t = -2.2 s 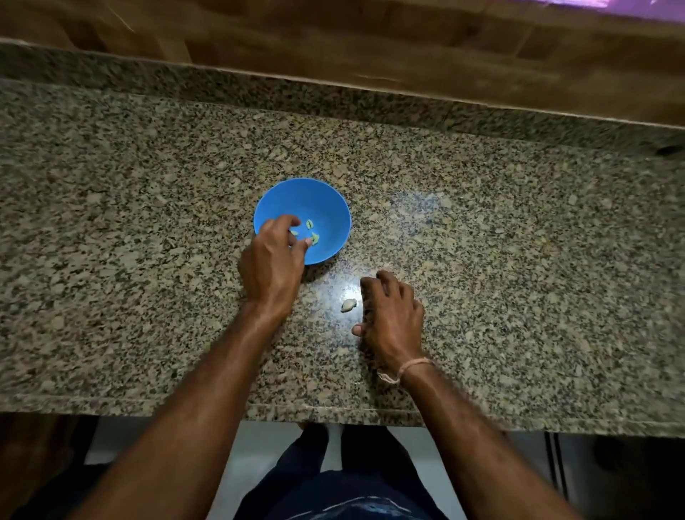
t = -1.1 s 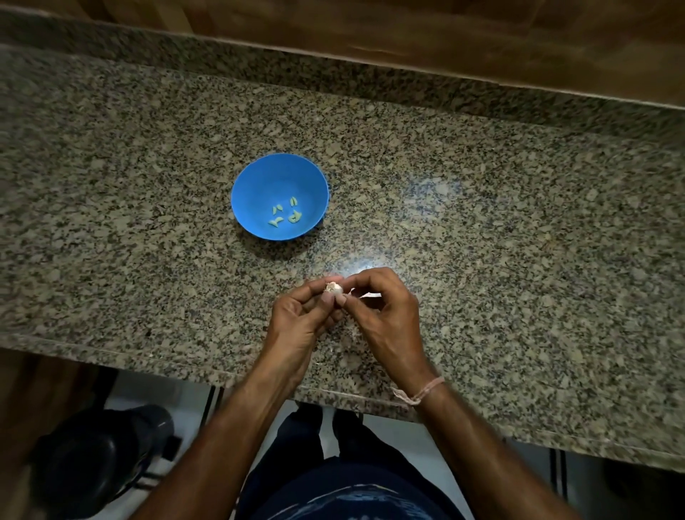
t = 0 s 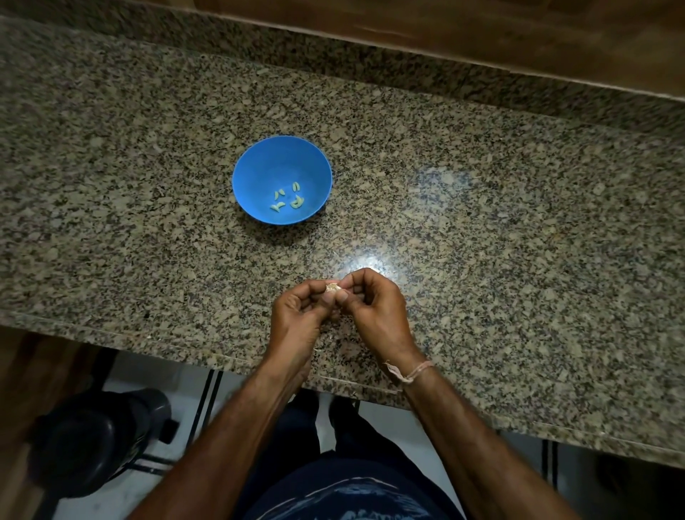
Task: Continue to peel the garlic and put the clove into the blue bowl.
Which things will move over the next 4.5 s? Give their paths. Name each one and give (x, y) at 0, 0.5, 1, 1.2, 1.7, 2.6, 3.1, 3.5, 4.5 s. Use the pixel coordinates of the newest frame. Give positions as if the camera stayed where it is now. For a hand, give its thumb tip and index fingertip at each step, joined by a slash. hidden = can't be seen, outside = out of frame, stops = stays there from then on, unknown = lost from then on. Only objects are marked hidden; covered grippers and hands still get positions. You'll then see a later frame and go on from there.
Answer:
unpeeled garlic piece: (332, 288) (322, 272) stops
left hand: (336, 294)/(337, 287) (319, 271)/(317, 266) (324, 305)/(318, 292) (324, 307)/(322, 297) (338, 303)/(338, 300) (341, 300)/(340, 303) (346, 299)/(345, 307) (342, 301)/(340, 305) (340, 301)/(341, 317)
right hand: (337, 294)/(341, 289) (352, 294)/(354, 293) (356, 305)/(352, 312) (353, 302)/(353, 312) (354, 305)/(353, 301) (354, 301)/(355, 314) (359, 297)/(362, 318) (355, 301)/(357, 320) (347, 299)/(349, 318)

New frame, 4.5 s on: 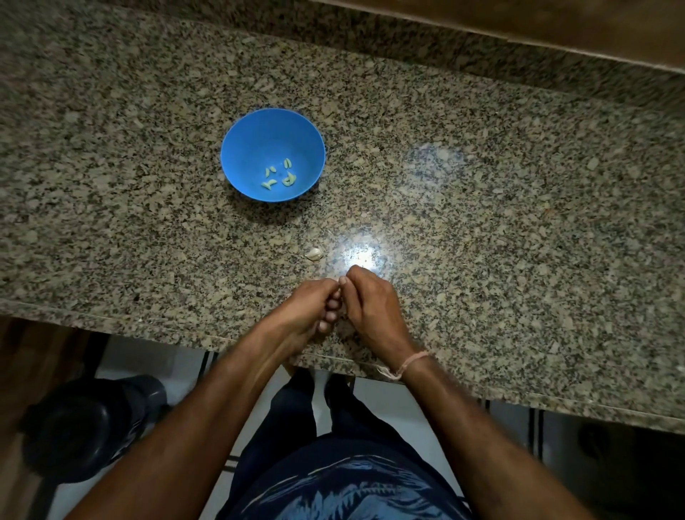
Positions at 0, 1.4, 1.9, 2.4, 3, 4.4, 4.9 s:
left hand: (336, 280)/(337, 295) (327, 271)/(332, 279) (328, 266)/(337, 274) (331, 269)/(331, 276) (332, 268)/(335, 279) (343, 277)/(340, 280) (324, 280)/(328, 277)
right hand: (344, 277)/(346, 296) (337, 279)/(339, 290) (343, 278)/(342, 284) (337, 275)/(341, 277) (347, 277)/(346, 287) (346, 285)/(347, 280) (353, 291)/(352, 285)

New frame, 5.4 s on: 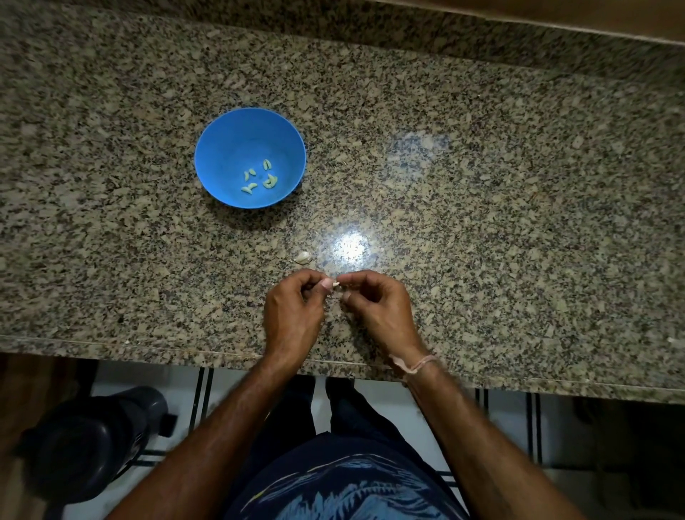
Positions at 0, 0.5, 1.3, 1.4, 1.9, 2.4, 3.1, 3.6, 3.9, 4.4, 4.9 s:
small garlic clove: (336, 284) (335, 285) (337, 291) (339, 292) (345, 285) (341, 285) (342, 283) (347, 278) (353, 278) (356, 283) hidden
garlic skin scraps: hidden hidden hidden hidden hidden hidden hidden hidden (345, 281) (331, 286) (282, 284)
left hand: (325, 277)/(325, 278) (326, 279)/(330, 280) (334, 288)/(340, 296) (334, 290)/(340, 297) (345, 286)/(342, 287) (339, 285)/(344, 290) (343, 280)/(341, 284) (348, 278)/(344, 284) (341, 280)/(338, 291) (346, 285)/(343, 272) (284, 287)/(283, 275)
right hand: (346, 296)/(343, 282) (339, 286)/(341, 283) (344, 291)/(343, 286) (344, 294)/(343, 289) (347, 288)/(347, 282) (342, 288)/(339, 274) (350, 285)/(349, 278) (351, 283)/(350, 281) (359, 278)/(354, 281) (358, 280)/(354, 289) (365, 297)/(362, 279)

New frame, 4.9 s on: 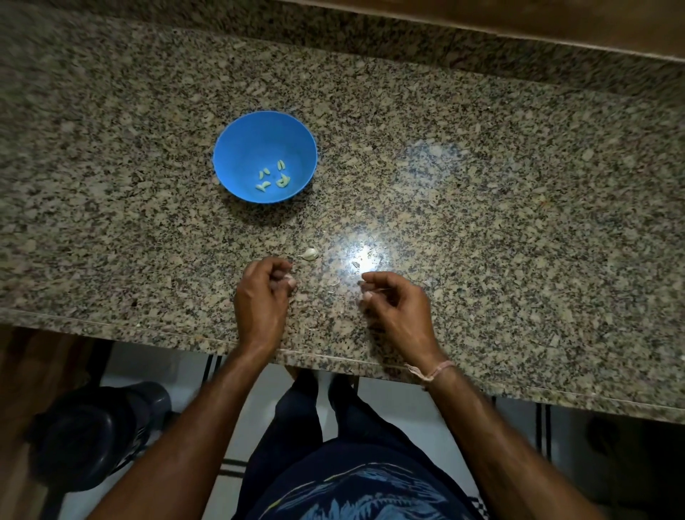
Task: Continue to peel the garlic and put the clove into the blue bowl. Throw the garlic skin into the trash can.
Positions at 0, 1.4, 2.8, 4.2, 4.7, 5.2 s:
garlic skin scraps: (288, 278) (323, 285) (192, 353) (42, 492) (72, 456) hidden
left hand: (290, 281)/(289, 268) (319, 287)/(322, 290) (191, 351)/(190, 359) (42, 490)/(46, 491) (68, 458)/(61, 458) (61, 453)/(81, 447)
right hand: (367, 294)/(365, 277) (348, 277)/(345, 243) (214, 347)/(209, 353) (59, 474)/(51, 477) (70, 442)/(75, 444) (38, 449)/(46, 443)

